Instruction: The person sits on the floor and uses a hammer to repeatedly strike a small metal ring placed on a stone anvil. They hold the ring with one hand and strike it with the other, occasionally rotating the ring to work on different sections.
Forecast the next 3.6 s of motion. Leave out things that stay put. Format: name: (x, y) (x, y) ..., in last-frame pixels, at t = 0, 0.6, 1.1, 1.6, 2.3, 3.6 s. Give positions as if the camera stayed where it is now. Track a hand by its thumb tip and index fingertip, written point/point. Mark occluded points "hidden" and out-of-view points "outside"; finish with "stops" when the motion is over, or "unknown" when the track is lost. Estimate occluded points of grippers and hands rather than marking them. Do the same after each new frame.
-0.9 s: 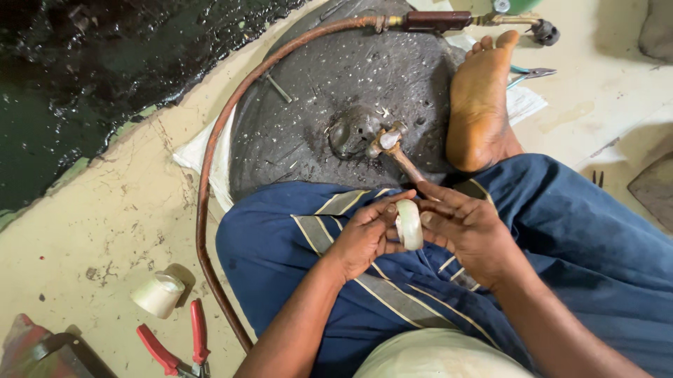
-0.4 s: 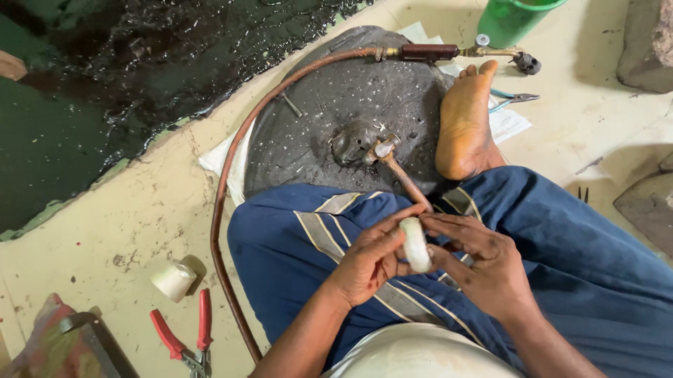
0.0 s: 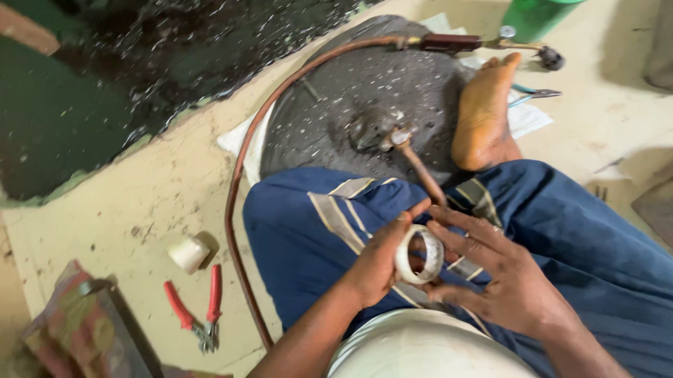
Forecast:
narrow white shell ring: (420, 255) (406, 244) (396, 248) (414, 306) (413, 312) (405, 304)
wide cream tapered shell section: (189, 253) (189, 253) (236, 268) (374, 315) (377, 319) (377, 312)
left hand: (404, 215)/(433, 206) (222, 274)/(168, 247) (235, 281)/(215, 250) (364, 334)/(364, 284) (371, 343)/(368, 287) (368, 306)/(377, 287)
right hand: (433, 293)/(433, 228) (418, 255)/(397, 213) (408, 278)/(400, 224) (426, 340)/(408, 275) (424, 347)/(406, 282) (412, 329)/(397, 269)

